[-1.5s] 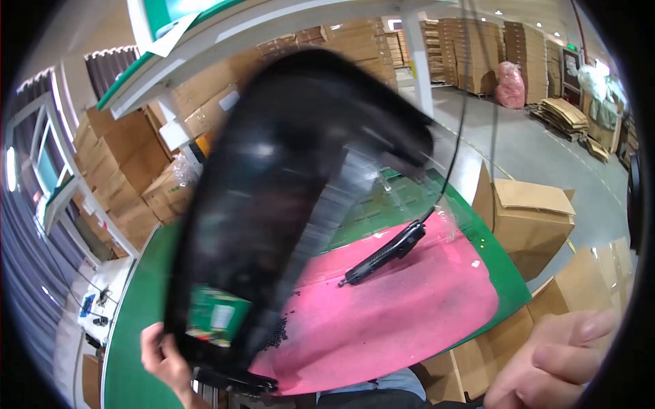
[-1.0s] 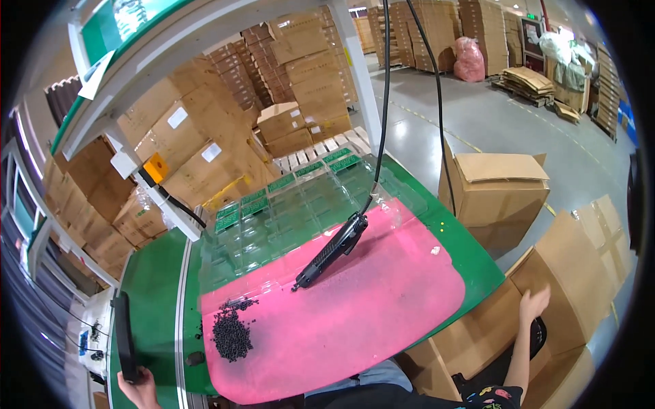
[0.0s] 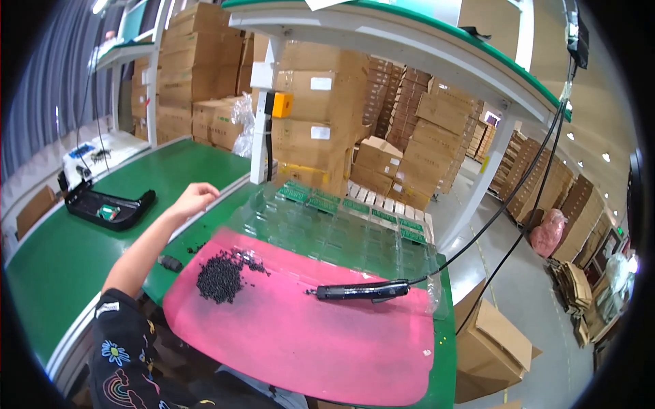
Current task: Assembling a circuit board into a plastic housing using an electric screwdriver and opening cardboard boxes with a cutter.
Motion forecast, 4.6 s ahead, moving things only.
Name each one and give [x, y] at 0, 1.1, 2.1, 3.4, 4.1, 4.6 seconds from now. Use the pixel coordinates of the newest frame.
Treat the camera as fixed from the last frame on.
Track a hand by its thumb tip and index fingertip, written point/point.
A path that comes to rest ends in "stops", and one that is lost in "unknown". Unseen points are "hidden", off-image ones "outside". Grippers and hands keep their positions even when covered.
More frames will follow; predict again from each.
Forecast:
black plastic housing: hidden [505, 367] [323, 336] [315, 339] stops
green circuit board: [412, 236] [412, 236] hidden [409, 239] [387, 238] [356, 236]
left hand: [213, 197]/[218, 196] [289, 275]/[296, 275] [283, 296]/[291, 287] [279, 296]/[286, 289] [286, 292]/[286, 287] [285, 286]/[290, 257]
right hand: outside outside [405, 231]/[411, 224] [399, 245]/[414, 240] [409, 240]/[413, 223] [379, 244]/[370, 229]

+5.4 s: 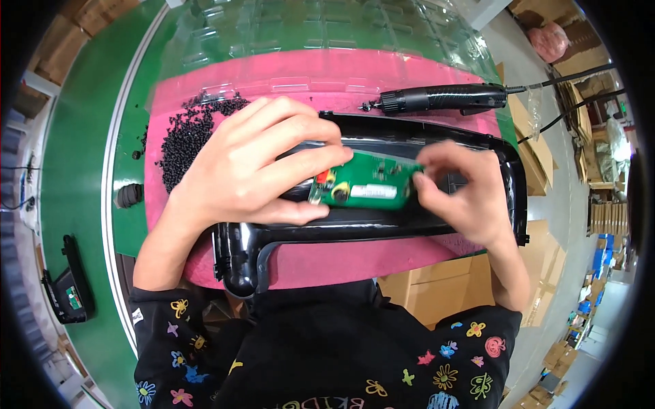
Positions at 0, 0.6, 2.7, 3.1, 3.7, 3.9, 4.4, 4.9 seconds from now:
green circuit board: [366, 181] [358, 179] [351, 183] stops
black electric screwdriver: [442, 99] [442, 99] [442, 99] [425, 94] [445, 73] [448, 95] [478, 151] [477, 162]
left hand: [319, 190]/[336, 146] [306, 197]/[325, 147] [280, 174]/[284, 133] [181, 167]/[182, 147] [217, 135]/[217, 126] [303, 132]/[306, 117] [274, 114]/[279, 108] [289, 125]/[293, 124]
right hand: [421, 178]/[426, 166] [403, 208]/[402, 154] [379, 126]/[395, 104] [432, 77]/[452, 60] [458, 43]/[445, 27] [519, 74]/[491, 44] [566, 136]/[533, 90] [465, 191]/[448, 138]

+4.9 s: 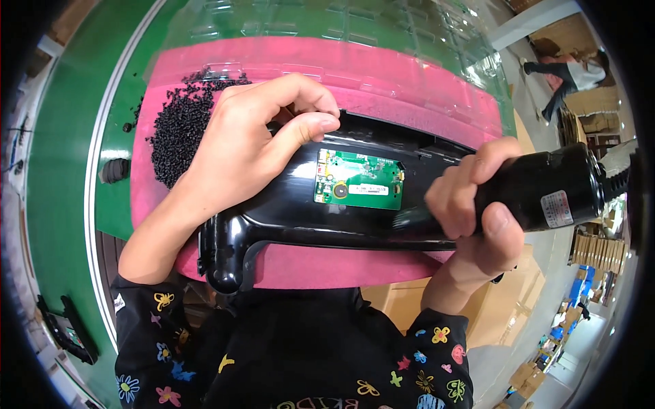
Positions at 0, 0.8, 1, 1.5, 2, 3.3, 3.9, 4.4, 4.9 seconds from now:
black electric screwdriver: [507, 194] [520, 205] [497, 213] [493, 223] [486, 242] [488, 158] [497, 196] [470, 195] [478, 203]
left hand: [323, 114]/[325, 113] [333, 168]/[331, 156] [345, 188]/[345, 172] [345, 185]/[346, 177] [341, 203]/[342, 195] [321, 181]/[322, 175] [340, 193]/[335, 177] [336, 183]/[330, 168] [336, 194]/[328, 169]
right hand: [493, 219]/[483, 164] [579, 233]/[581, 195] [570, 255]/[575, 212] [564, 280]/[573, 233] [538, 320]/[563, 259] [499, 145]/[477, 113] [578, 207]/[566, 178] [564, 238]/[559, 182] [563, 227]/[552, 188]

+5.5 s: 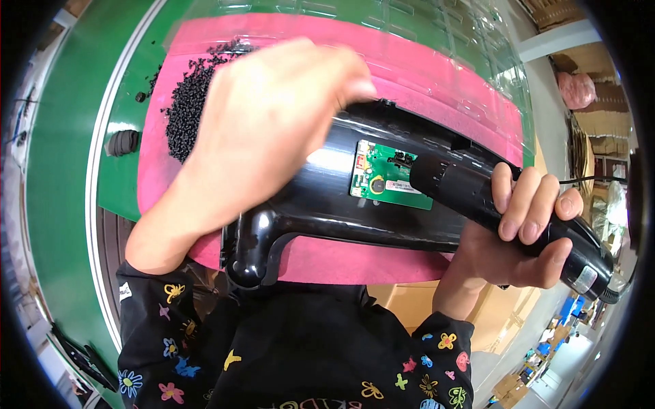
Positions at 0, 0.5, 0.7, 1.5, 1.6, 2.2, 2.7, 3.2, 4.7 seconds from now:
black electric screwdriver: [509, 217] [500, 203] [501, 201] [514, 155] [508, 169] [537, 213] [528, 210] [505, 209] [523, 232]
left hand: [347, 81]/[343, 72] [256, 43]/[234, 48] [254, 54]/[236, 54] [278, 34]/[262, 35] [305, 41]/[295, 40] [383, 173]/[381, 155] [380, 161]/[379, 151] [377, 127]/[343, 136] [372, 185]/[373, 172]
right hand: [568, 265]/[572, 208] [550, 236]/[548, 187] [551, 234]/[547, 186] [518, 159]/[499, 100] [540, 175]/[524, 116] [613, 252]/[607, 221] [604, 249]/[596, 202] [539, 243]/[526, 158] [596, 296]/[598, 240]

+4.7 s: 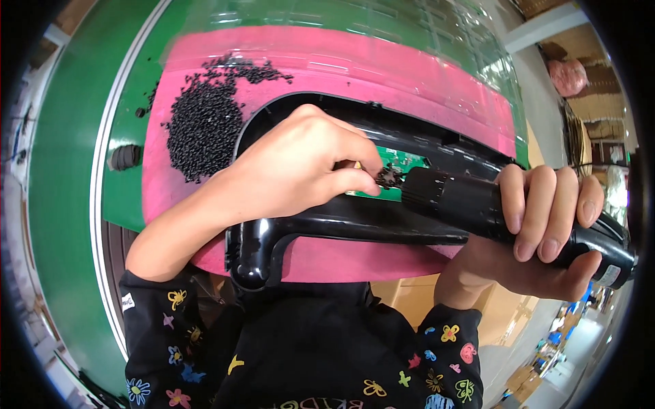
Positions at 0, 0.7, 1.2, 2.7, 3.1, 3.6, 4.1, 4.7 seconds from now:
black plastic housing: [384, 174] [384, 174] [384, 174] [441, 204] [434, 195] hidden [54, 225] [61, 371]
green circuit board: [389, 174] [389, 174] [389, 174] [389, 174] [389, 174] [54, 188] [54, 227] [47, 212]
black electric screwdriver: [514, 217] [538, 219] [528, 212] [471, 111] [493, 106] stops
large open cardboard box: [471, 302] [471, 302] [471, 302] [471, 302] [471, 302] [435, 291] [452, 257] [439, 244]
left hand: [366, 184]/[366, 171] [354, 207]/[393, 150] [335, 199]/[376, 148] [331, 125]/[355, 89] [301, 140]/[288, 126] [64, 249]/[56, 227] [52, 226]/[59, 211] [162, 120]/[155, 100]
right hand: [592, 270]/[588, 215] [587, 253]/[572, 195] [555, 218]/[538, 174] [520, 142]/[511, 132] [548, 238]/[560, 217] [379, 274]/[396, 269] [388, 256]/[407, 252] [393, 257]/[408, 255]

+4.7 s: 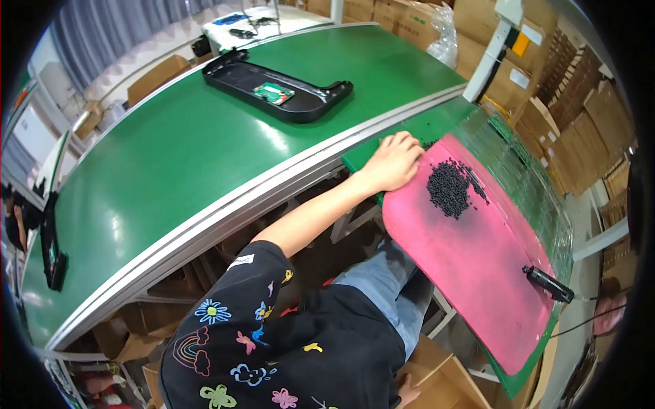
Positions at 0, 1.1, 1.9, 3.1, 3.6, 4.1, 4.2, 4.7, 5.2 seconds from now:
large open cardboard box: [445, 387] outside outside outside outside hidden hidden hidden hidden
left hand: [414, 163]/[419, 150] [382, 159]/[381, 150] [505, 381]/[506, 380] outside outside unknown
right hand: [408, 375]/[416, 382] [398, 379]/[397, 383] outside outside outside unknown

